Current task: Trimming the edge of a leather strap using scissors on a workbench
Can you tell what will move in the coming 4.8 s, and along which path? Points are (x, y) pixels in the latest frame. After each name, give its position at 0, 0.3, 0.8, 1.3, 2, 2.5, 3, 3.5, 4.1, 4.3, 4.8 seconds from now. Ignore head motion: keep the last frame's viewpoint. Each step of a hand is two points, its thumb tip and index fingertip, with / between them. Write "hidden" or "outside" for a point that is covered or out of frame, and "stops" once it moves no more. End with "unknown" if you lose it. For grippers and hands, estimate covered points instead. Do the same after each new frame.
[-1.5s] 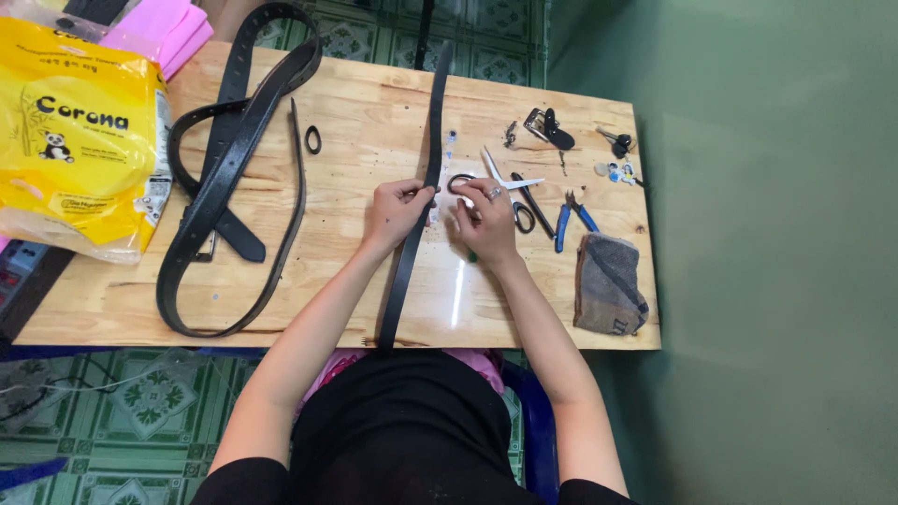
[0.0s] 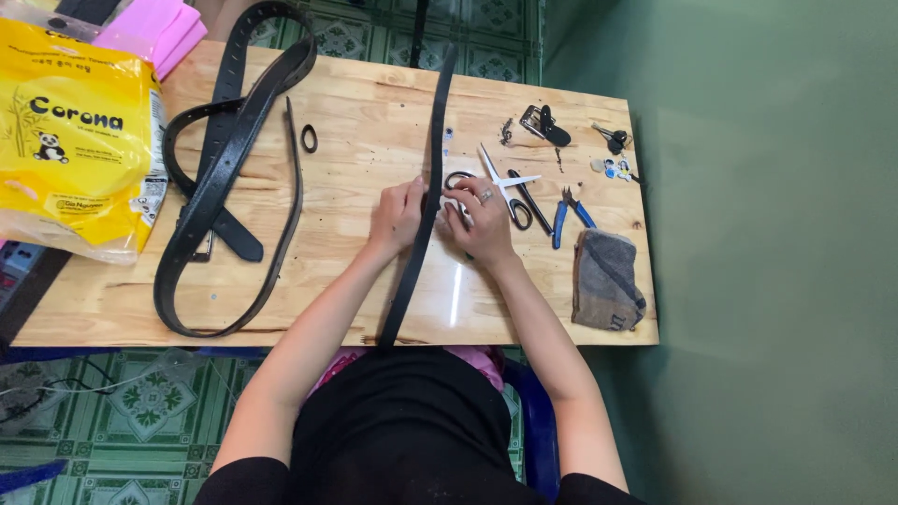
black leather strap: (431, 205) (434, 203) (435, 202) (400, 199) (413, 196) (418, 198) (420, 199) (423, 203) (421, 198) (427, 202) (416, 199)
small green-handled screwdriver: (463, 239) (463, 239) (463, 239) (463, 239) (459, 205) (464, 206) (460, 205) (455, 208) (452, 219) stops
left hand: (419, 176)/(432, 201) (425, 191)/(431, 211) (431, 206)/(437, 197) (399, 169)/(406, 163) (432, 196)/(428, 177) (428, 200)/(433, 179) (431, 199)/(438, 181) (430, 198)/(436, 183) (432, 203)/(434, 180) (434, 205)/(439, 187) (433, 198)/(430, 181)
right hand: (446, 202)/(444, 194) (439, 206)/(436, 201) (448, 201)/(450, 194) (449, 207)/(466, 213) (449, 201)/(438, 188) (451, 197)/(444, 189) (447, 197)/(439, 190) (450, 203)/(438, 188) (449, 211)/(432, 202) stops

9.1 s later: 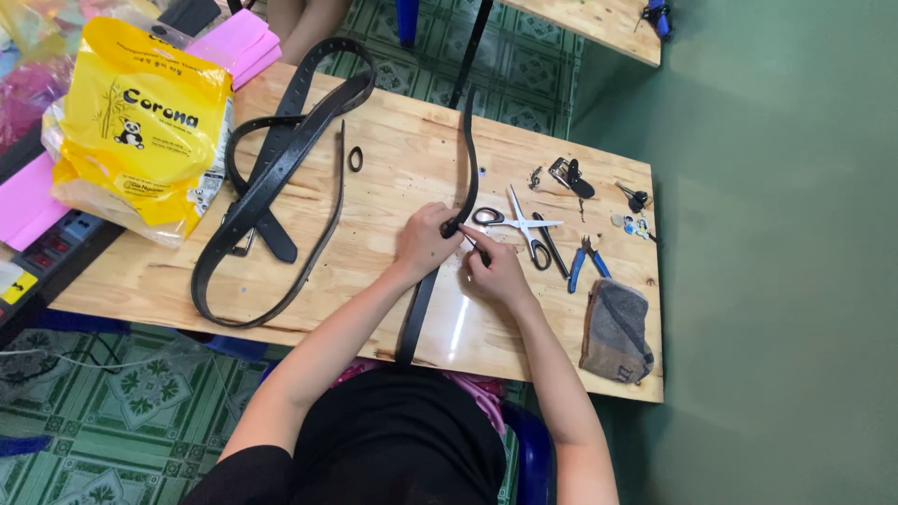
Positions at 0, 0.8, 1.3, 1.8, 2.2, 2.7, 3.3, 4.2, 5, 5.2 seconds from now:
right hand: (475, 256)/(459, 230) (473, 240)/(467, 224) stops

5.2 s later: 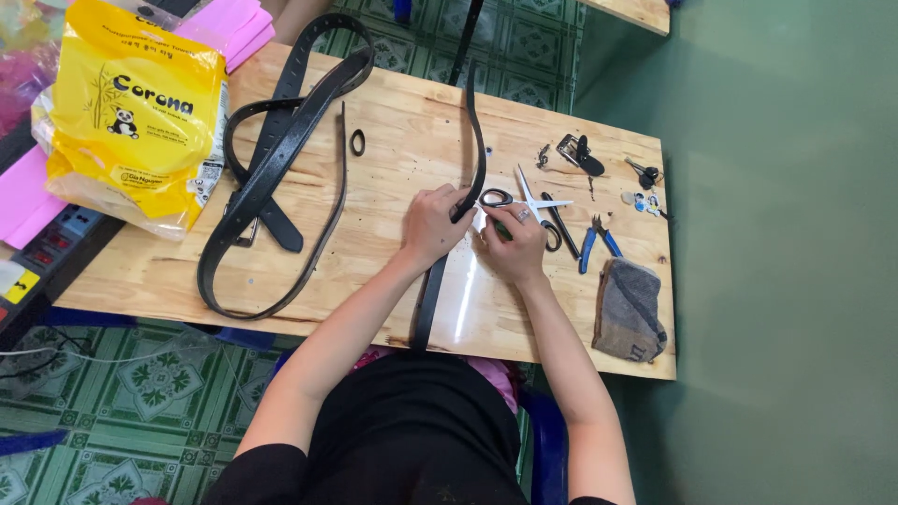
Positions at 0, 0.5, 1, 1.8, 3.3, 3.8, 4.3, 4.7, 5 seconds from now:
right hand: (488, 217)/(484, 210) (488, 218)/(484, 212) (485, 220)/(483, 213) (487, 219)/(484, 216) (589, 268)/(595, 280) unknown

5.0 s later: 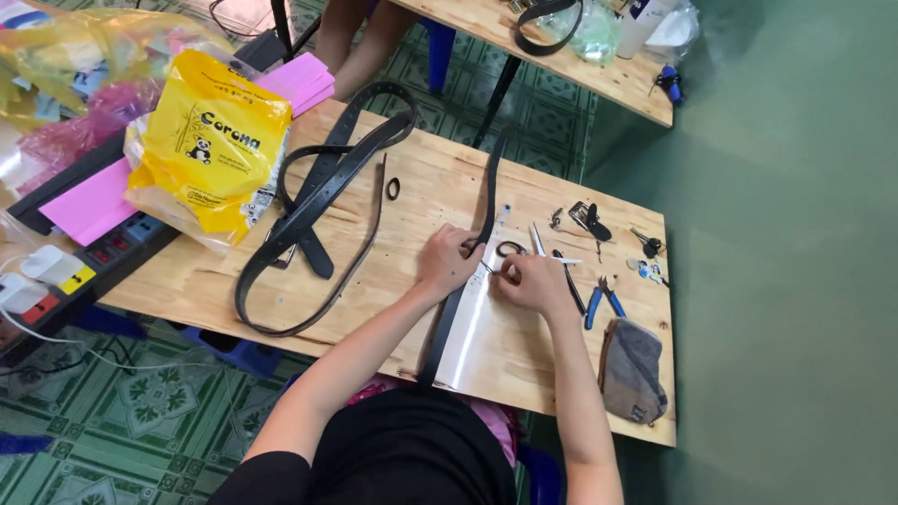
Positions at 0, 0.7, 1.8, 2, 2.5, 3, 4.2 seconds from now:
right hand: (495, 281)/(508, 271) (494, 276)/(503, 275) (495, 275)/(500, 271) (496, 274)/(500, 271) (507, 263)/(513, 264) (582, 352)/(613, 415) (495, 268)/(490, 258)

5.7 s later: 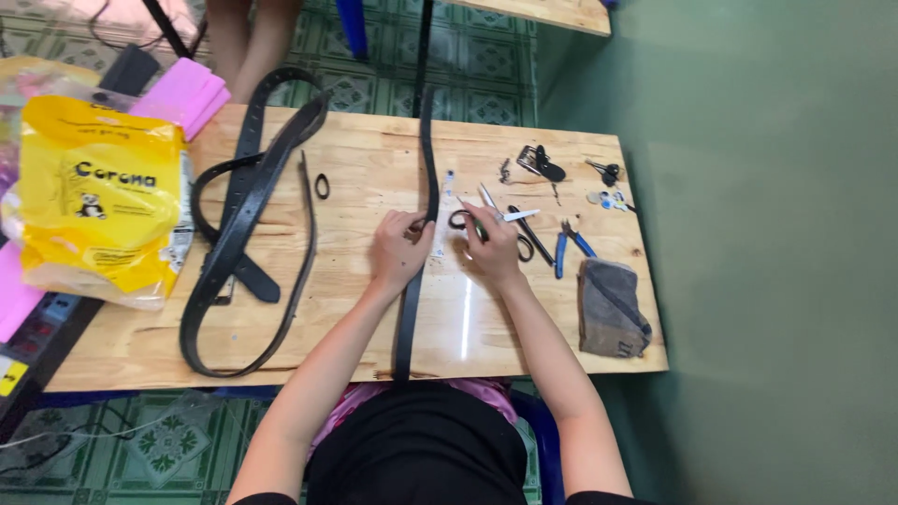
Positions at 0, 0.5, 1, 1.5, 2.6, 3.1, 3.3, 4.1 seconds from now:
small green-handled screwdriver: (476, 224) (474, 229) (475, 228) (453, 232) stops
left hand: (432, 224)/(428, 215) (431, 223)/(428, 215) (405, 206)/(419, 213) (422, 215)/(431, 217) stops
right hand: (464, 217)/(459, 206) (462, 220)/(458, 211) (467, 224)/(460, 216) (452, 231)/(440, 223) stops

